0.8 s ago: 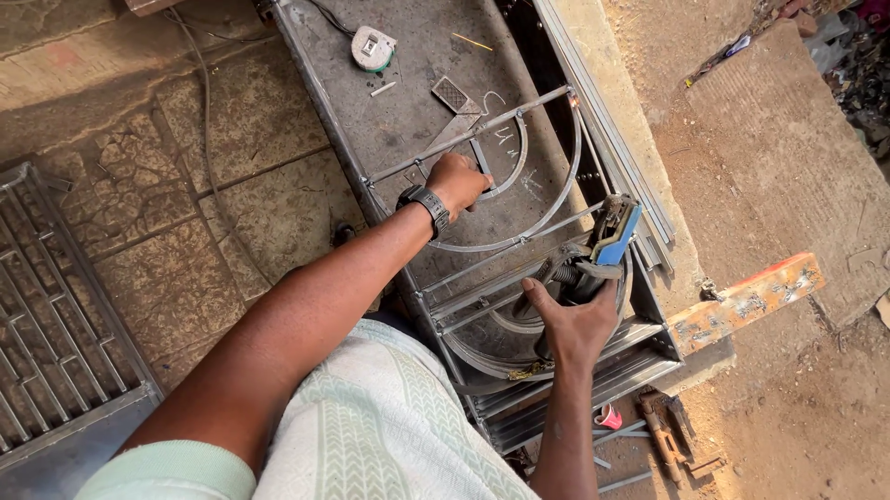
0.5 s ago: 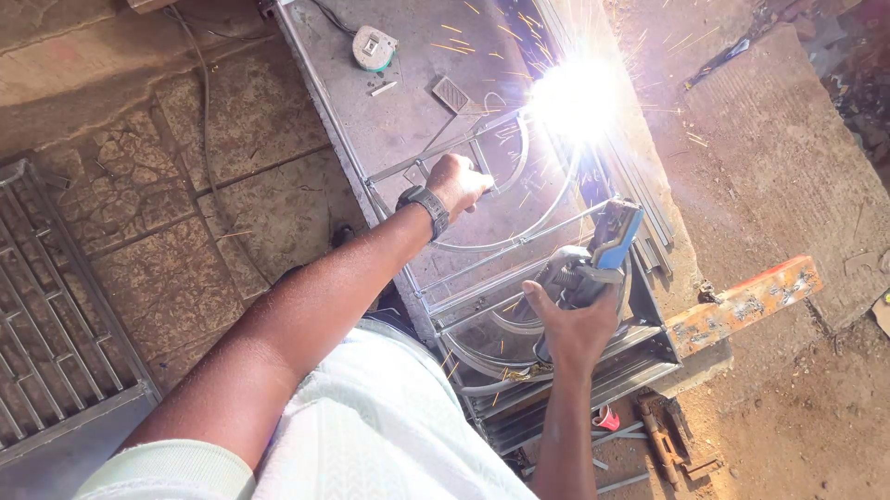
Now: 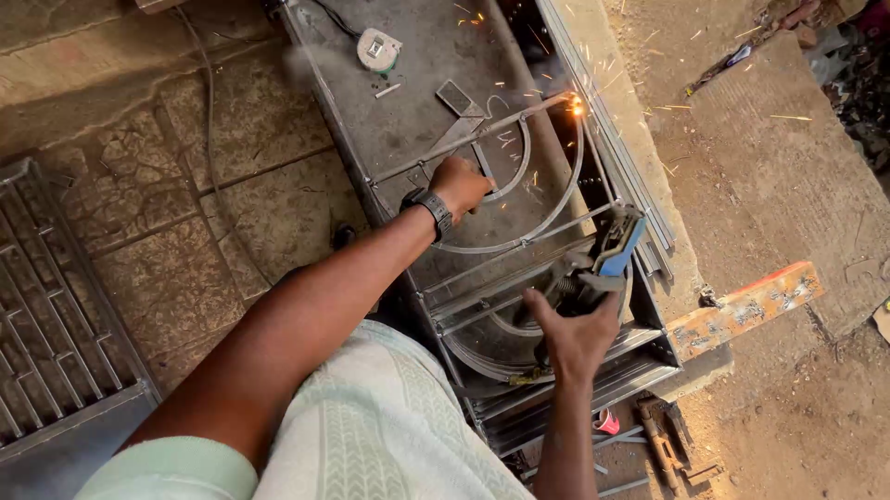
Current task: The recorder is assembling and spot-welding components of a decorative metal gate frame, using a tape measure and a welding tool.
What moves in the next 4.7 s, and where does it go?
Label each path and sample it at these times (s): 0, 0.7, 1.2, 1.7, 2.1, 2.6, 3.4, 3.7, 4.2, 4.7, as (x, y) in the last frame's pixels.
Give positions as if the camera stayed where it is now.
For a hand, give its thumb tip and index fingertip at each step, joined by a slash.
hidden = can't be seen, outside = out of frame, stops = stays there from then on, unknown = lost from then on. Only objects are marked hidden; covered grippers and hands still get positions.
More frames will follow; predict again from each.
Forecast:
blue and black welding electrode holder: (604, 264) (551, 274) (549, 276) (550, 274) (566, 274) (578, 272) (586, 302) (573, 305) (554, 296) (550, 294)
left hand: (495, 181)/(481, 191) (492, 180)/(478, 188) (491, 183)/(488, 190) (493, 183)/(481, 196) (495, 182)/(482, 193) (498, 176)/(490, 183) (499, 169)/(494, 168) (503, 164)/(496, 163) (502, 161)/(493, 162) (505, 157)/(495, 157)
right hand: (526, 292)/(584, 277) (490, 335)/(546, 282) (487, 338)/(544, 286) (490, 337)/(545, 285) (500, 338)/(564, 282) (506, 333)/(570, 286) (508, 353)/(580, 311) (497, 352)/(561, 317) (486, 347)/(545, 324) (483, 345)/(543, 319)

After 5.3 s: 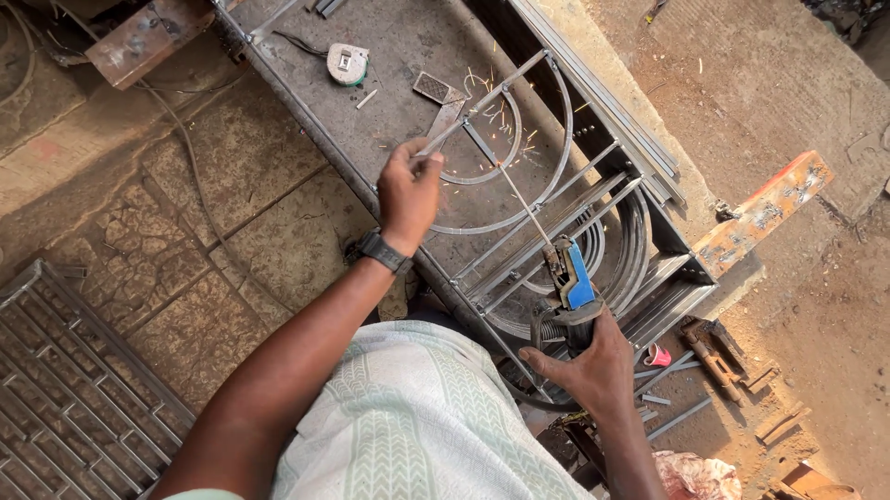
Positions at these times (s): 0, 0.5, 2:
blue and black welding electrode holder: (573, 287) (569, 291) (728, 372)
left hand: (438, 155)/(424, 142) (397, 173)/(388, 162) (451, 192)/(441, 173)
right hand: (522, 359)/(571, 305) (519, 358)/(566, 301) (636, 387)/(683, 367)

